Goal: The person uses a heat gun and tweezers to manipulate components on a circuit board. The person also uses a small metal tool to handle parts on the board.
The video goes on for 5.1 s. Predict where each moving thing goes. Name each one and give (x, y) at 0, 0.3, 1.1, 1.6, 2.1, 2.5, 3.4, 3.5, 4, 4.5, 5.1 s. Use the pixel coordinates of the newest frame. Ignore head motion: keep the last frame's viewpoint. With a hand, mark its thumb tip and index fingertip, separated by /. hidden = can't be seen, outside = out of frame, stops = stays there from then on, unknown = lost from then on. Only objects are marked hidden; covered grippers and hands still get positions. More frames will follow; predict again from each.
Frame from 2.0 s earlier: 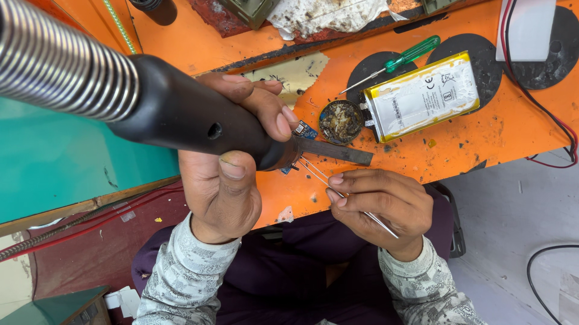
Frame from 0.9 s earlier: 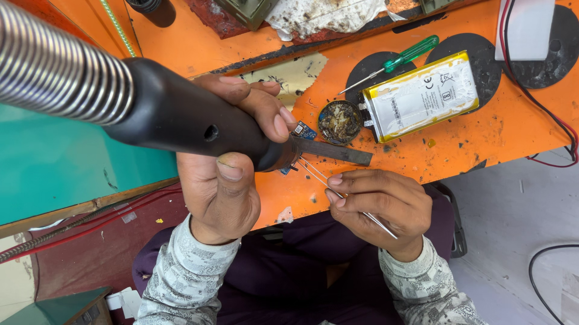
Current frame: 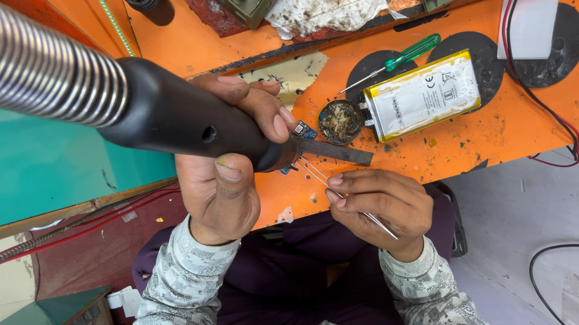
metal tweezers: (348, 199) (348, 199) (348, 197) (348, 198) (354, 198) (382, 193) (360, 193) stops
right hand: (327, 192)/(341, 196) (327, 192)/(341, 196) (328, 191)/(342, 195) (328, 191)/(342, 196) (335, 188)/(352, 199) (370, 184)/(391, 192) (349, 183)/(364, 198) stops

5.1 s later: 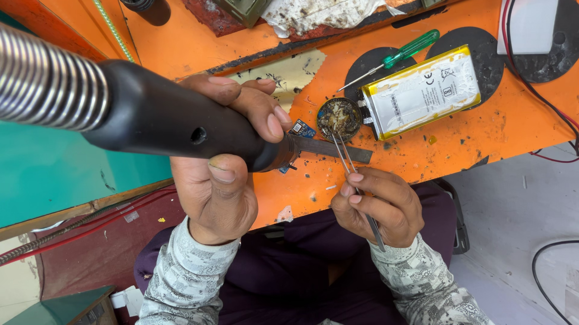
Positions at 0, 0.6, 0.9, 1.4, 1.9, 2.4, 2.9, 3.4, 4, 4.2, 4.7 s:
metal tweezers: (357, 190) (357, 191) (357, 191) (357, 191) (357, 191) (356, 191) (356, 192) (360, 193) (349, 201) (347, 198) (344, 198)
right hand: (345, 178)/(360, 192) (345, 179)/(360, 193) (344, 179)/(359, 193) (344, 180)/(359, 193) (344, 180)/(359, 193) (344, 180)/(359, 194) (344, 181)/(359, 194) (345, 184)/(363, 196) (331, 192)/(347, 196) (330, 191)/(347, 194) (325, 194)/(342, 195)

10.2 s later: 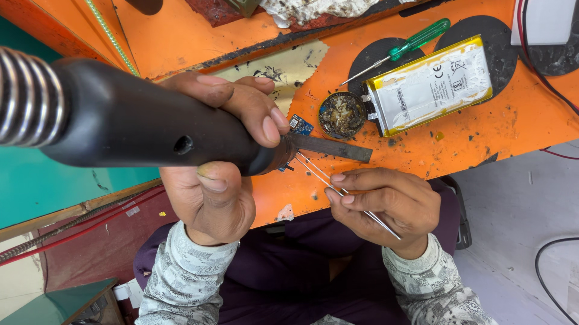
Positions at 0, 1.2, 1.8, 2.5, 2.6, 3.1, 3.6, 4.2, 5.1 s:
black heat gun: (155, 122) (149, 123) (150, 124) (152, 124) (152, 124) (168, 125) (181, 128) (157, 121) (141, 125)
metal tweezers: (348, 196) (347, 194) (346, 197) (346, 196) (346, 196) (457, 237) (377, 198) (365, 170) (380, 186)
flat dark metal file: (330, 147) (330, 147) (330, 147) (330, 147) (330, 147) (330, 147) (330, 150) (324, 135) (323, 130)
left hand: (221, 177)/(222, 95) (217, 178)/(220, 96) (219, 177)/(219, 98) (217, 178)/(219, 96) (217, 178)/(219, 96) (228, 175)/(232, 94) (229, 176)/(235, 95) (215, 172)/(218, 93) (203, 175)/(204, 89)
right hand: (330, 192)/(353, 199) (328, 190)/(349, 196) (326, 192)/(349, 202) (326, 192)/(349, 202) (326, 191)/(350, 202) (468, 236)/(473, 220) (343, 161)/(356, 146) (357, 148)/(354, 135) (367, 163)/(374, 147)

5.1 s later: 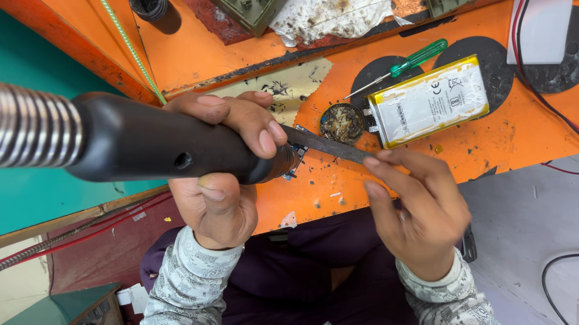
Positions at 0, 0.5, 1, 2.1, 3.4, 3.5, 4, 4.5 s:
metal tweezers: (381, 200) (390, 211) (384, 195) (359, 202) (359, 203) (359, 203) (356, 203) (352, 206)
right hand: (369, 178)/(376, 163) (487, 251)/(413, 196) (359, 186)/(382, 189) (337, 195)/(357, 199) (336, 195)/(356, 200) (336, 195)/(356, 201) (334, 196)/(352, 200) (331, 200)/(348, 209)

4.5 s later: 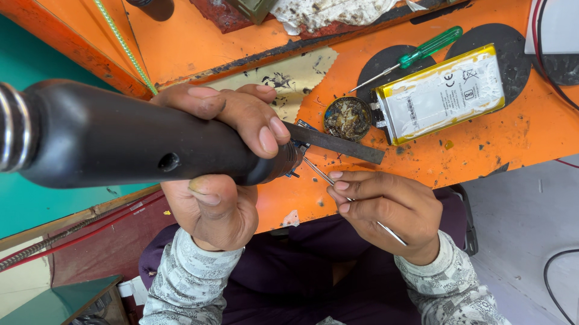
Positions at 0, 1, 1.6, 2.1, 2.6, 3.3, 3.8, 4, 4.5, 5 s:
metal tweezers: (355, 201) (343, 208) (330, 194) (330, 193) (330, 193) (346, 203) (338, 199) (338, 199) (331, 194) (330, 192)
left hand: (211, 195)/(214, 108) (216, 193)/(219, 106) (214, 193)/(217, 101) (213, 195)/(217, 105) (211, 198)/(209, 101) (212, 194)/(205, 99) (213, 195)/(206, 100) (213, 196)/(207, 99) (214, 192)/(207, 100) (216, 195)/(209, 108)
right hand: (333, 195)/(350, 204) (326, 202)/(345, 211) (327, 212)/(344, 213) (327, 209)/(341, 210) (329, 210)/(342, 210) (327, 201)/(349, 212) (324, 197)/(344, 210) (325, 196)/(346, 212) (330, 204)/(341, 209) (331, 205)/(341, 207)

